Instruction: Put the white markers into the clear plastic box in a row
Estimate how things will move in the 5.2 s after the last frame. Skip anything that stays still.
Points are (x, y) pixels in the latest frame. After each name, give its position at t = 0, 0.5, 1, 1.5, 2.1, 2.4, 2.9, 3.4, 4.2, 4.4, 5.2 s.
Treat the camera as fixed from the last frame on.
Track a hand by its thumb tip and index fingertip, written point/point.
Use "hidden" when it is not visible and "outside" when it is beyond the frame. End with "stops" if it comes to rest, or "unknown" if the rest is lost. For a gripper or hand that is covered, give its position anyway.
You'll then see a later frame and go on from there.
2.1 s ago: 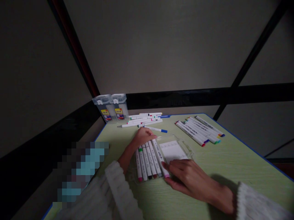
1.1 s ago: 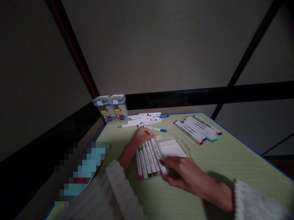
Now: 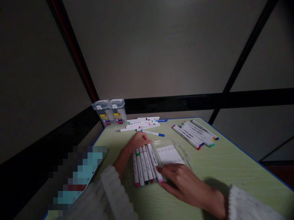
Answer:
white marker with pink cap: (155, 163) (155, 163) (157, 159) (157, 156) (161, 150) (165, 147) (175, 140) (183, 138) (183, 135) (181, 136) (179, 138)
left hand: (151, 142)/(148, 143) (152, 142)/(149, 143) (151, 139)/(151, 141) (151, 137)/(153, 138) (151, 131)/(151, 127) (149, 131)/(149, 127) (150, 133)/(150, 132) (150, 134)/(151, 134) stops
right hand: (161, 183)/(157, 175) (160, 184)/(158, 176) (163, 178)/(159, 170) (163, 175)/(154, 165) (164, 172)/(160, 170) (166, 166)/(162, 163) (174, 153)/(169, 150) (181, 146)/(178, 143) (185, 146)/(180, 143) (184, 147)/(179, 145) (188, 148)/(178, 145)

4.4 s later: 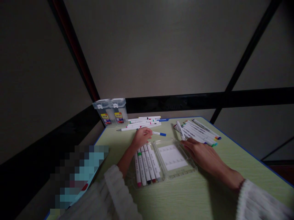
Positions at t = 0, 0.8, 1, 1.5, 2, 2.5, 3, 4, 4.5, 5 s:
right hand: (186, 146)/(181, 144) (190, 147)/(180, 144) (190, 148)/(181, 146) (186, 148)/(183, 145) (186, 149)/(184, 144) (185, 149)/(184, 144) (185, 150)/(187, 148) (186, 150)/(188, 147) (180, 156)/(177, 154) (180, 157)/(178, 159)

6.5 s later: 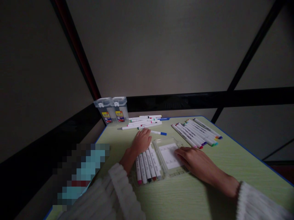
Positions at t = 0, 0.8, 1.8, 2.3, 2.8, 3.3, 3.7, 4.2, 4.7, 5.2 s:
white marker with blue caps: (156, 132) (155, 133) (154, 135) (154, 136) (154, 135) (153, 134) (153, 132) (153, 126) (151, 126) (154, 131)
left hand: (150, 137)/(152, 132) (151, 136)/(152, 133) (147, 137)/(150, 136) (148, 137)/(150, 138) (148, 136)/(150, 136) (147, 135)/(150, 134) (146, 134)/(151, 131) (148, 133)/(152, 125) (152, 133)/(150, 119) (157, 135)/(148, 116)

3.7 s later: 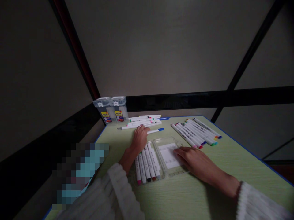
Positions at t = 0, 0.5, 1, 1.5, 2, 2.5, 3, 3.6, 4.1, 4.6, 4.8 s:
white marker with blue caps: (153, 131) (152, 126) (151, 126) (154, 131) (157, 134) (160, 137) (163, 141) (163, 147) (161, 151) (160, 154) (159, 156)
left hand: (146, 134)/(150, 131) (148, 133)/(151, 125) (151, 132)/(149, 118) (156, 135)/(147, 116) (160, 137)/(151, 119) (163, 140)/(157, 122) (166, 142)/(162, 127) (162, 136)/(159, 130) (156, 133)/(156, 134) (154, 137)/(154, 139) (153, 140)/(153, 141)
right hand: (181, 156)/(177, 159) (181, 156)/(178, 160) (180, 156)/(179, 160) (181, 156)/(178, 159) (176, 160)/(165, 149) (173, 163)/(161, 153) (171, 164)/(165, 160) (170, 167)/(164, 162) (169, 171)/(164, 162) (168, 170)/(163, 161) (167, 172)/(162, 162)

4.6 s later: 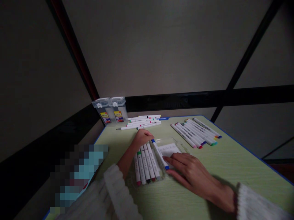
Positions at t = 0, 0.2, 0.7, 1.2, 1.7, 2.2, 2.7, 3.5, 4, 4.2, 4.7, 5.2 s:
white marker with blue caps: (160, 154) (159, 156) (158, 158) stops
left hand: (153, 137)/(154, 139) (153, 140)/(153, 141) (154, 142)/(153, 142) (153, 142)/(153, 142) (154, 142)/(153, 142) (155, 147)/(154, 141) (155, 148)/(154, 142) (154, 147)/(153, 142) stops
right hand: (169, 171)/(163, 161) (167, 173)/(162, 163) (165, 176)/(160, 167) (165, 177)/(159, 167) (165, 181)/(159, 164) (166, 181)/(159, 167) (166, 182)/(160, 170) (166, 181)/(160, 171) (166, 181)/(159, 170) (166, 181)/(159, 169) (165, 181)/(160, 171) (166, 181)/(160, 172)

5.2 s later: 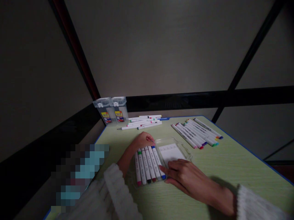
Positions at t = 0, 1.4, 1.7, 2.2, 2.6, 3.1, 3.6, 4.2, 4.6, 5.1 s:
left hand: (155, 146)/(155, 142) (149, 134)/(145, 128) (149, 135)/(144, 129) (149, 135)/(145, 129) (149, 135)/(145, 129) (148, 135)/(144, 128) (148, 135)/(145, 130) (147, 136)/(145, 132) (145, 135)/(147, 133) (143, 136)/(147, 134)

